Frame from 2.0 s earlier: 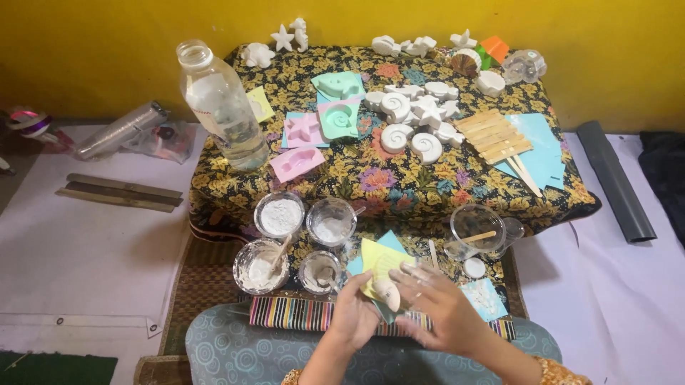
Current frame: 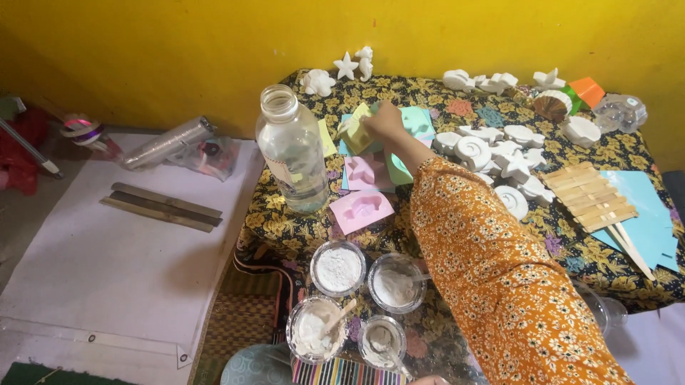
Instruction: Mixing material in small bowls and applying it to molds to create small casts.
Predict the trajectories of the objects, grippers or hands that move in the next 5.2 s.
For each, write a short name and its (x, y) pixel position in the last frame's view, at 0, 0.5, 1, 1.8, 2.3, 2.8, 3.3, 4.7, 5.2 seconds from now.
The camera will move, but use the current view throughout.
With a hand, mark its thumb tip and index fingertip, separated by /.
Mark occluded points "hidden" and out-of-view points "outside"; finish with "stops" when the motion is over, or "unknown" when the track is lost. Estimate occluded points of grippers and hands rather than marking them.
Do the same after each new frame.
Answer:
yellow silicone mold on blue paper: (358, 128) (353, 145) (365, 148) stops
small clear mixing cup: (382, 340) (382, 340) (382, 340) (389, 358) (402, 349) (411, 364) (401, 353) (406, 359) (406, 359)
small spoon: (390, 352) (390, 352) (390, 352) (435, 358) (318, 301) (311, 286) (329, 277) (379, 368) (372, 367)
wooden stirring stick: (338, 318) (338, 318) (338, 318) (338, 318) (338, 318) (338, 318) (338, 318) (335, 322) (383, 316)
right hand: (363, 119)/(380, 106) (368, 137)/(369, 143) outside/(451, 358) (487, 357)/(476, 352) (336, 304)/(321, 302) (320, 297)/(311, 299) (325, 297)/(321, 261) (354, 319)/(334, 306) (411, 320)/(403, 312)

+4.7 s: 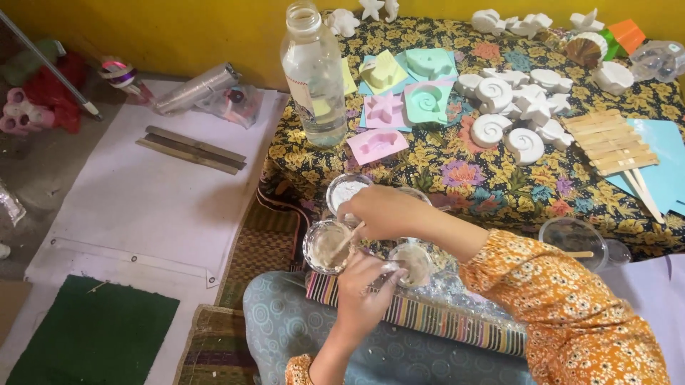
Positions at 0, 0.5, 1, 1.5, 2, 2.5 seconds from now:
small spoon: (385, 272) (380, 274) (389, 260) stops
wooden stirring stick: (348, 240) (391, 227) (425, 270) (422, 275) (425, 267) (422, 261)
left hand: (401, 275)/(401, 268) (396, 270)/(395, 267) (403, 255)/(407, 247) stops
right hand: (365, 232)/(347, 221) (417, 225)/(409, 218) (444, 287)/(434, 273) (439, 284)/(436, 276) (450, 280)/(439, 268) (456, 276)/(439, 262)

